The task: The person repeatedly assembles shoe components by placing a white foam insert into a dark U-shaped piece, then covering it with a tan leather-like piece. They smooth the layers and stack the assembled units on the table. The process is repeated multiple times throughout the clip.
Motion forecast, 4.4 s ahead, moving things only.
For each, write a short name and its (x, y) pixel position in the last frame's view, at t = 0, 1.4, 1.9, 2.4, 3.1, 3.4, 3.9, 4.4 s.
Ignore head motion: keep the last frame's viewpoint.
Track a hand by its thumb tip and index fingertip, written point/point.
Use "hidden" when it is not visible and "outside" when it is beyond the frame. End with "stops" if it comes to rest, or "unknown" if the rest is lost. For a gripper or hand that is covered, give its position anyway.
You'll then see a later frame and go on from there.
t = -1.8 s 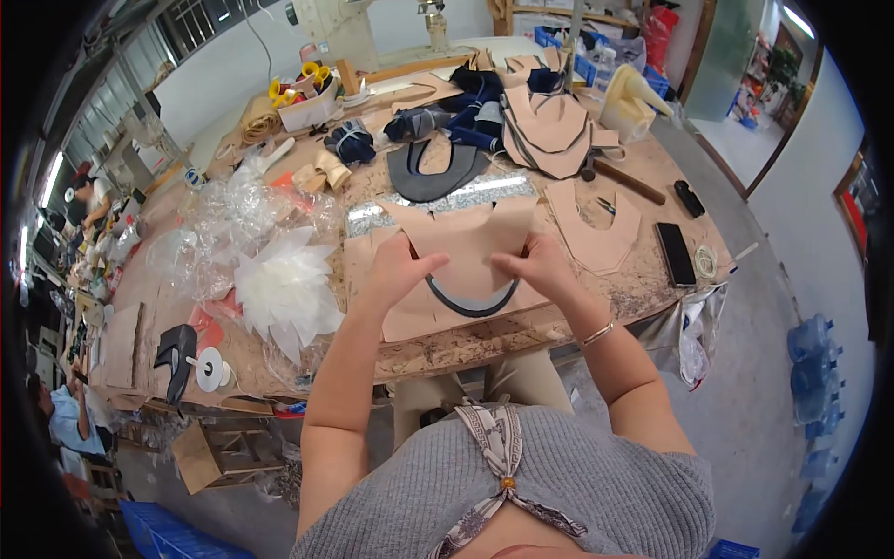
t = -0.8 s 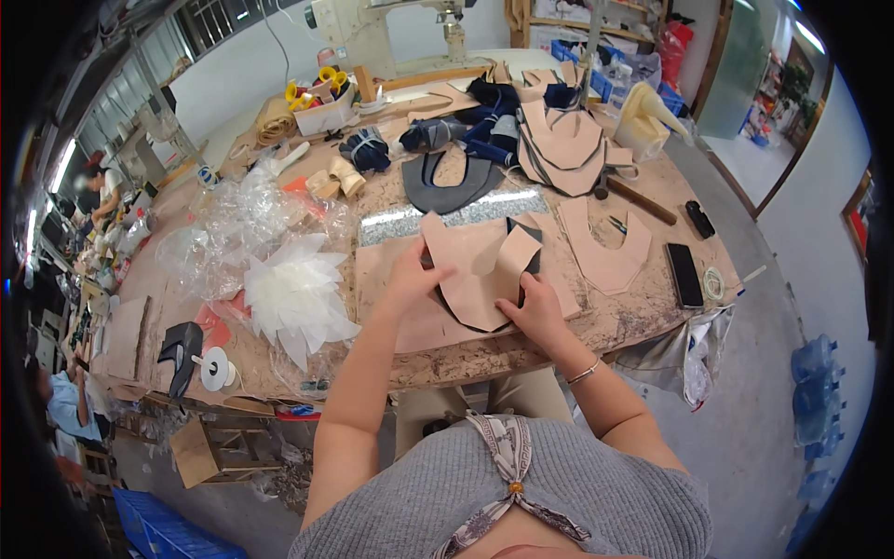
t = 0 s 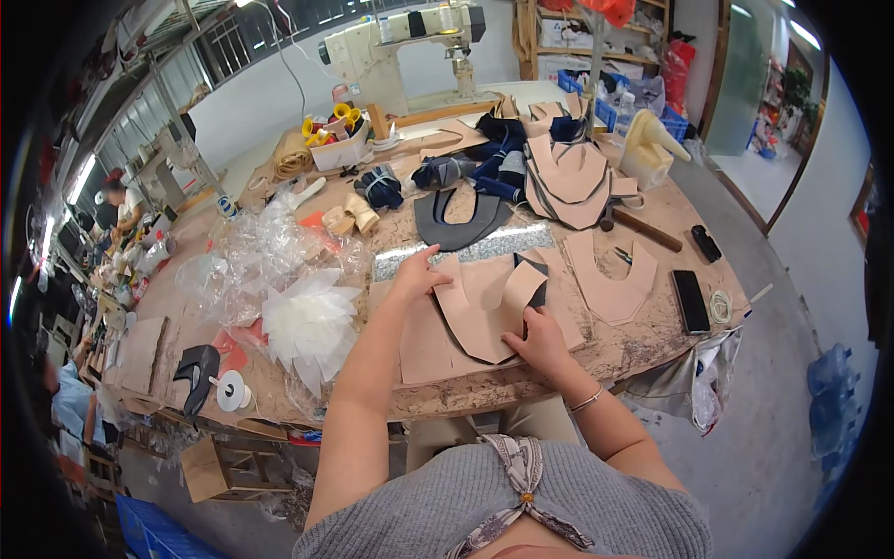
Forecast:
tan U-shaped leather piece: (482, 324) (479, 306) (487, 299) (491, 306) (484, 316) stops
left hand: (451, 281)/(437, 248) (530, 329)/(506, 286) (540, 350)/(524, 299) (545, 356)/(533, 303) (549, 370)/(538, 309) (547, 389)/(540, 334) (526, 383)/(515, 337) (510, 395)/(487, 341)
right hand: (507, 336)/(525, 329) (532, 285)/(531, 279) (542, 271)/(546, 274) (543, 275)/(547, 271) (504, 276)/(520, 243) (450, 338)/(445, 302) (446, 271)/(448, 242) (509, 293)/(515, 266)

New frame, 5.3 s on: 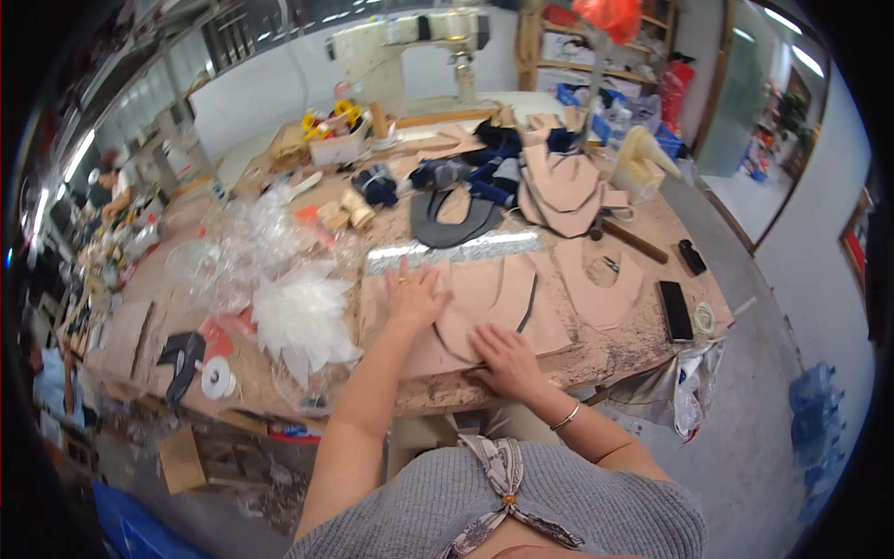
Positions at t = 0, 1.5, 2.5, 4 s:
dark U-shaped shoe upper: (450, 233) (427, 240) (436, 341) (453, 325)
bunch of white foam inserts on clear plastic: (303, 320) (303, 320) (324, 287) (284, 316)
left hand: (444, 292)/(425, 270) (409, 261)/(404, 253) (342, 302)/(334, 292) (460, 373)/(472, 329)
right hand: (476, 370)/(474, 336) (451, 254)/(459, 252) (352, 288)/(354, 298) (549, 292)/(542, 295)

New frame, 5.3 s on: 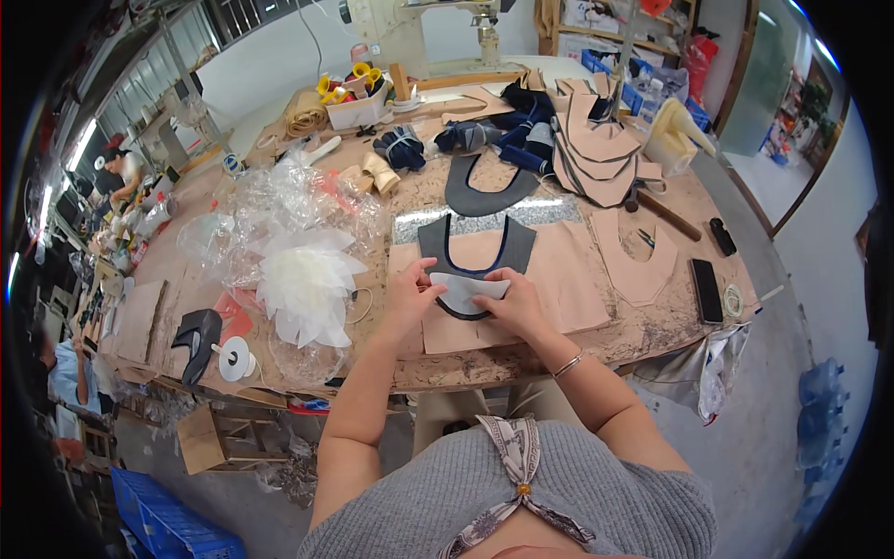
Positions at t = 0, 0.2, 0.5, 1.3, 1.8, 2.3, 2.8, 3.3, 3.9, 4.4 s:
white foam insert: (468, 292) (468, 292) (460, 292) (490, 316) (490, 316) (490, 316) (490, 316) hidden hidden hidden
tan U-shaped leather piece: (638, 278) (638, 278) (638, 278) (638, 278) (636, 267) (635, 240) (515, 293) (495, 305) stops
left hand: (444, 288)/(435, 261) (444, 287)/(435, 260) (418, 271)/(412, 250) (516, 372)/(500, 315) (528, 365)/(513, 317) (533, 347)/(518, 299) (483, 265)/(481, 238) (465, 302)/(454, 283) stops
right hand: (477, 299)/(489, 282) (477, 302)/(488, 283) (474, 303)/(487, 281) (528, 313)/(538, 283) (615, 276)/(625, 258) (627, 223)/(628, 219) (538, 285)/(523, 302) (513, 300)/(524, 280) stops

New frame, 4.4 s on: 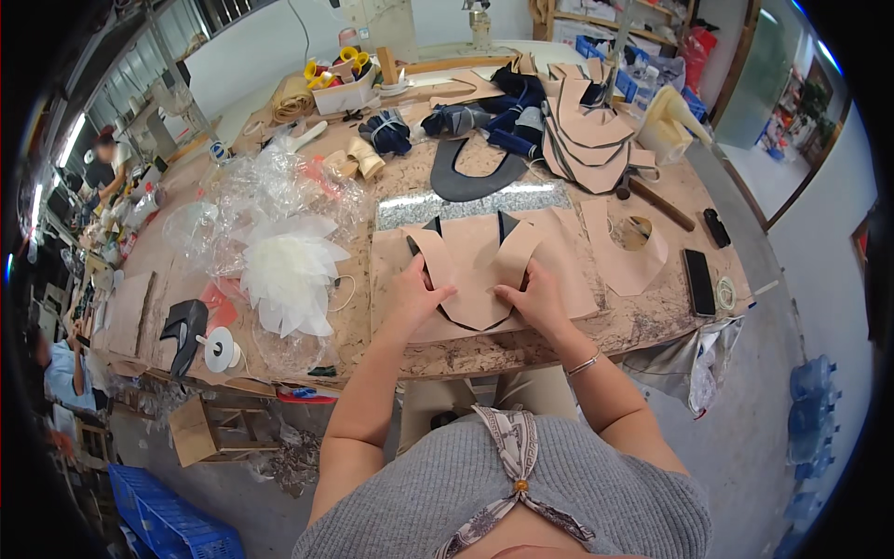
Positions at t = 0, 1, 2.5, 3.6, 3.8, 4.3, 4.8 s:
dark U-shaped shoe upper: (472, 328) (472, 328) (472, 328) (472, 328) (472, 328) (427, 254) (440, 276)
tan U-shaped leather piece: (475, 293) (471, 292) (483, 265) (471, 266) (471, 266) (435, 202) (531, 151)
left hand: (453, 291)/(436, 267) (428, 241)/(412, 209) (530, 336)/(509, 272) (530, 340)/(518, 281) (524, 334)/(519, 281) (404, 249)/(411, 226) (407, 267)/(403, 251)
right hand: (497, 288)/(510, 270) (495, 293)/(513, 278) (522, 226)/(526, 228) (409, 275)/(412, 232) (402, 228)/(411, 201) (578, 205)/(571, 196) (476, 272)/(495, 252)

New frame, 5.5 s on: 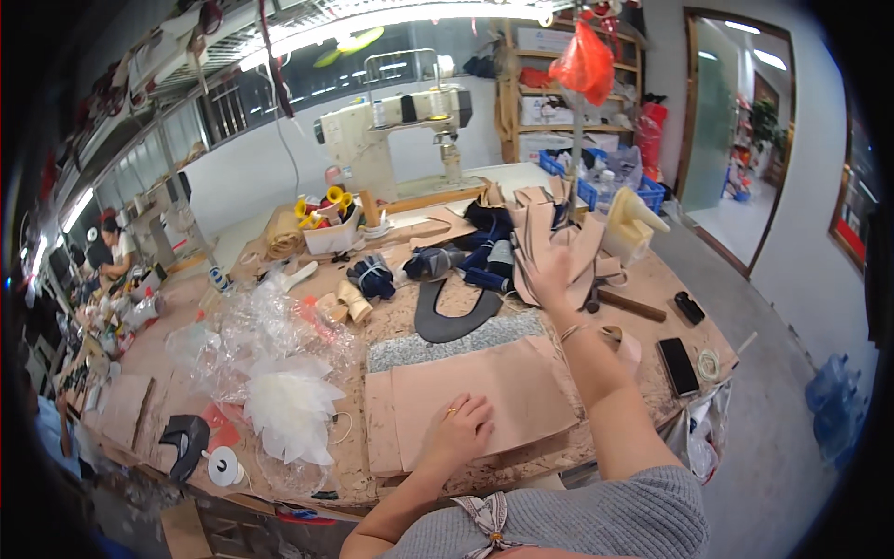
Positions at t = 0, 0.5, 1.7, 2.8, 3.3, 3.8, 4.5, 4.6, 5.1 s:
dark U-shaped shoe upper: (450, 327) (452, 314) (474, 400) stops
white foam insert: hidden hidden hidden (394, 405) (537, 350) (454, 449) (483, 416) stops
bunch of white foam inserts on clear plastic: (291, 409) (291, 409) (344, 388) (372, 380) (302, 356) (292, 387) stops
left hand: (491, 424)/(489, 408) (489, 414)/(488, 403) (362, 401)/(359, 389) (338, 385)/(334, 375) (261, 384)/(254, 375) (470, 396)/(470, 379) (465, 402)/(455, 397) (466, 404)/(456, 398) (452, 397)/(441, 374)
right hand: (524, 267)/(539, 256) (460, 326)/(450, 320) (377, 414)/(373, 400) (425, 352)/(420, 354) (523, 304)/(519, 308) (481, 374)/(475, 364) (497, 394)/(505, 373) stops

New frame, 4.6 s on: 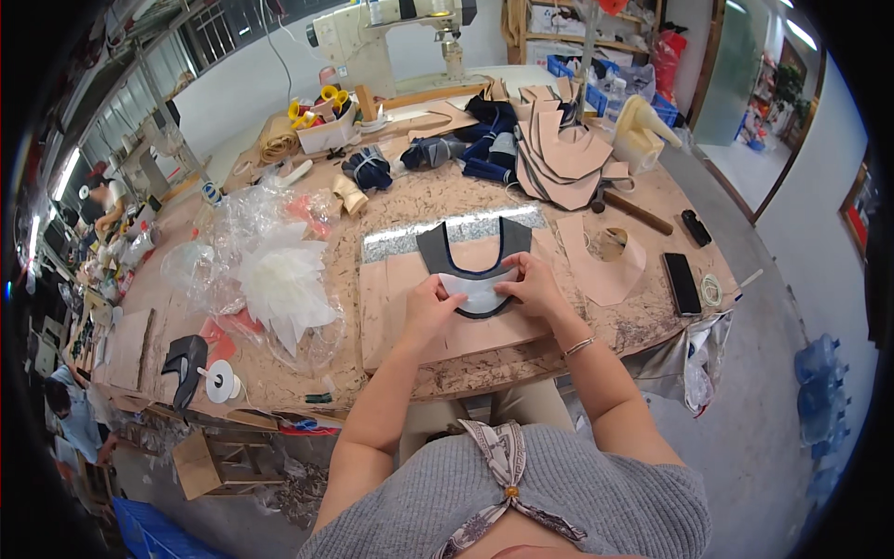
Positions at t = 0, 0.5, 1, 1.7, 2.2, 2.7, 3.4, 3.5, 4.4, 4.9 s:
white foam insert: (478, 293) (475, 293) (489, 317) stops
tan U-shaped leather piece: (606, 278) (606, 278) (606, 278) (603, 267) (554, 308) (517, 337) (523, 314) (568, 281) (510, 326) (479, 280)
left hand: (463, 297)/(453, 290) (449, 289)/(438, 265) (518, 347)/(489, 289) (490, 333)/(468, 294) (527, 269)/(519, 251) (482, 246)/(485, 232) (492, 295)/(492, 290) (454, 292)/(452, 287) (467, 352)/(503, 316) (451, 273)/(448, 255)
right hand: (496, 289)/(504, 268) (496, 289)/(503, 266) (497, 302)/(499, 276) (624, 246)/(636, 230) (587, 266)/(584, 223) (533, 304)/(525, 265) (570, 258)/(560, 253) (619, 239)/(610, 234) (561, 209)/(544, 204) (522, 259)/(517, 264)

